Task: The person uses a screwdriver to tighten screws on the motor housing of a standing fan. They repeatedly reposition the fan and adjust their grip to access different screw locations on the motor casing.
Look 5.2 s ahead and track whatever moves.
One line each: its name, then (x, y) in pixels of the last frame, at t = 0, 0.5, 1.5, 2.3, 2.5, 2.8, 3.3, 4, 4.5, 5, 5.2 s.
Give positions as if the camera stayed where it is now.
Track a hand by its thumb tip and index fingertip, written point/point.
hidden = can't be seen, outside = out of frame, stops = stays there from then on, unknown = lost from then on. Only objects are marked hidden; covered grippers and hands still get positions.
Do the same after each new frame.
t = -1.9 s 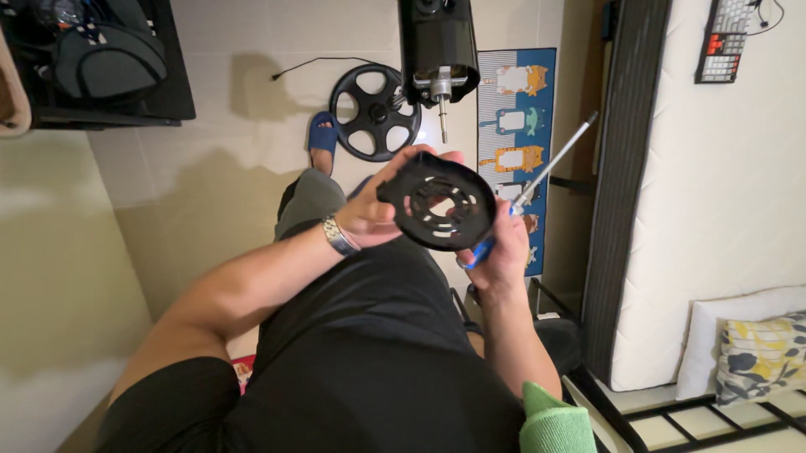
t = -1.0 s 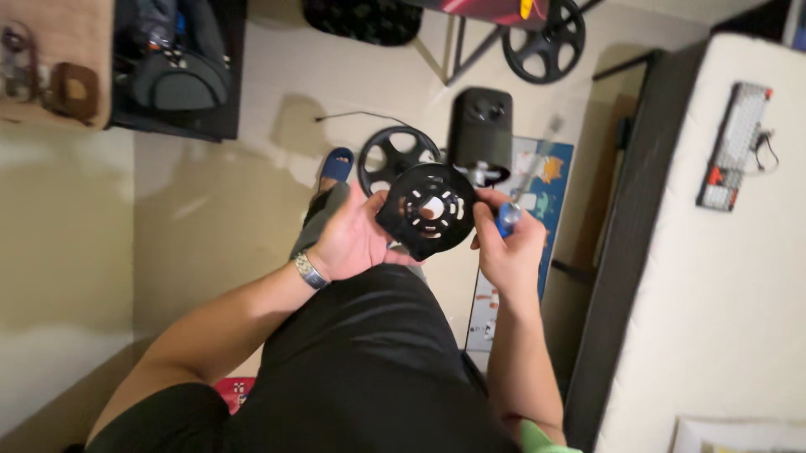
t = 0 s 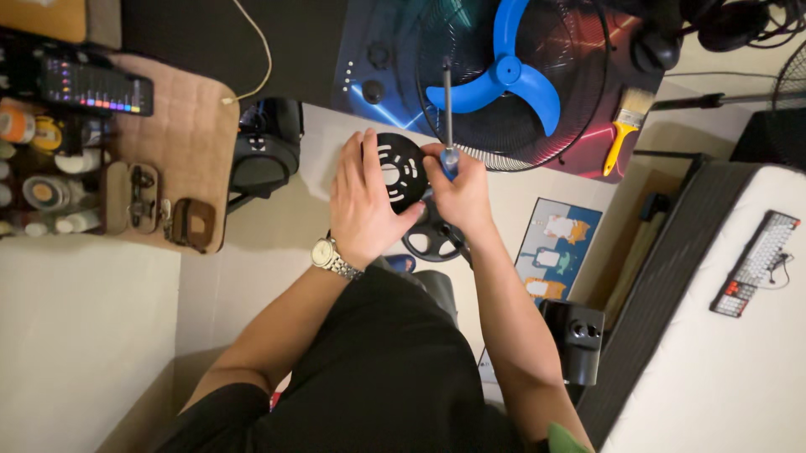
round black slotted motor cover: (393, 172) (399, 157) (410, 109) (413, 92) (412, 94) stops
blue-handled screwdriver: (448, 132) (455, 115) (559, 179) (575, 203) (559, 204) (530, 216) (490, 218) outside (600, 421) (595, 372) (599, 374)
black standing fan with exposed motor shaft: (570, 342) (570, 342) (570, 342) (570, 342) (570, 342) (570, 342) (570, 342) (570, 342) (575, 338) (560, 323) (564, 327)
black wire fan grille with blue blade: (508, 70) (508, 70) (507, 83) (546, 89) (546, 89) (546, 89) (546, 89) (546, 89) hidden hidden hidden
left hand: (418, 206)/(368, 130) (423, 178)/(390, 102) (411, 98)/(437, 82) (444, 109)/(410, 59) (447, 113)/(415, 57) (410, 134)/(451, 65) (421, 134)/(456, 64) (559, 291)/(559, 263) (576, 298)/(571, 294) (548, 256)/(542, 254) (551, 258)/(546, 255)
right hand: (429, 160)/(425, 155) (438, 140)/(436, 136) (531, 168)/(539, 173) (565, 186)/(565, 193) (545, 189)/(544, 196) (509, 205)/(507, 210) (469, 221)/(470, 224) (526, 415)/(515, 406) (595, 404)/(605, 388) (584, 365)/(584, 345) (586, 367)/(587, 347)

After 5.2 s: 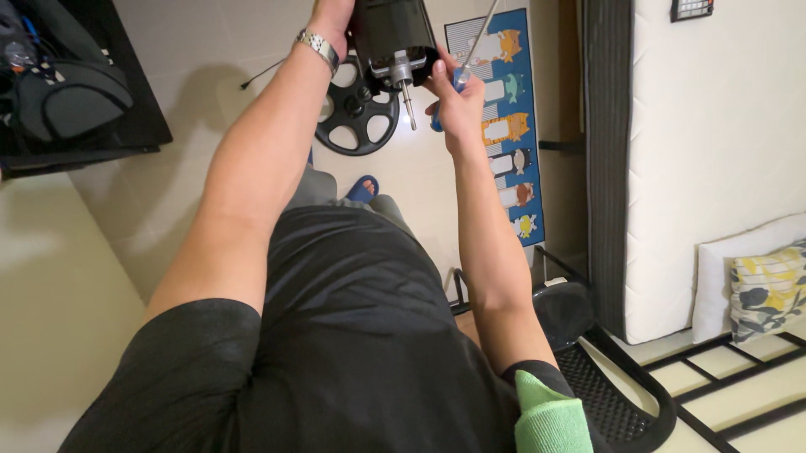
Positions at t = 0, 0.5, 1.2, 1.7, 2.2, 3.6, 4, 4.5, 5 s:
blue-handled screwdriver: (465, 68) (467, 67) (473, 86) (480, 163) (476, 159) (618, 163) (615, 161) (483, 157) (505, 92)
black standing fan with exposed motor shaft: (394, 35) (392, 32) (390, 24) (413, 23) (459, 85) (459, 77) (419, 58) (418, 91) (418, 86)
left hand: outside outside (374, 83)/(360, 45) (417, 59)/(407, 46) (412, 112)/(420, 67) (413, 88)/(441, 63) (397, 59)/(399, 48) (400, 87)/(398, 80) (358, 76)/(356, 59)
right hand: (435, 63)/(435, 44) (434, 63)/(434, 44) (453, 76)/(446, 70) (464, 152)/(458, 149) (469, 143)/(465, 138) (597, 171)/(571, 152) (575, 163)/(558, 152) (464, 154)/(460, 153) (476, 87)/(472, 70)

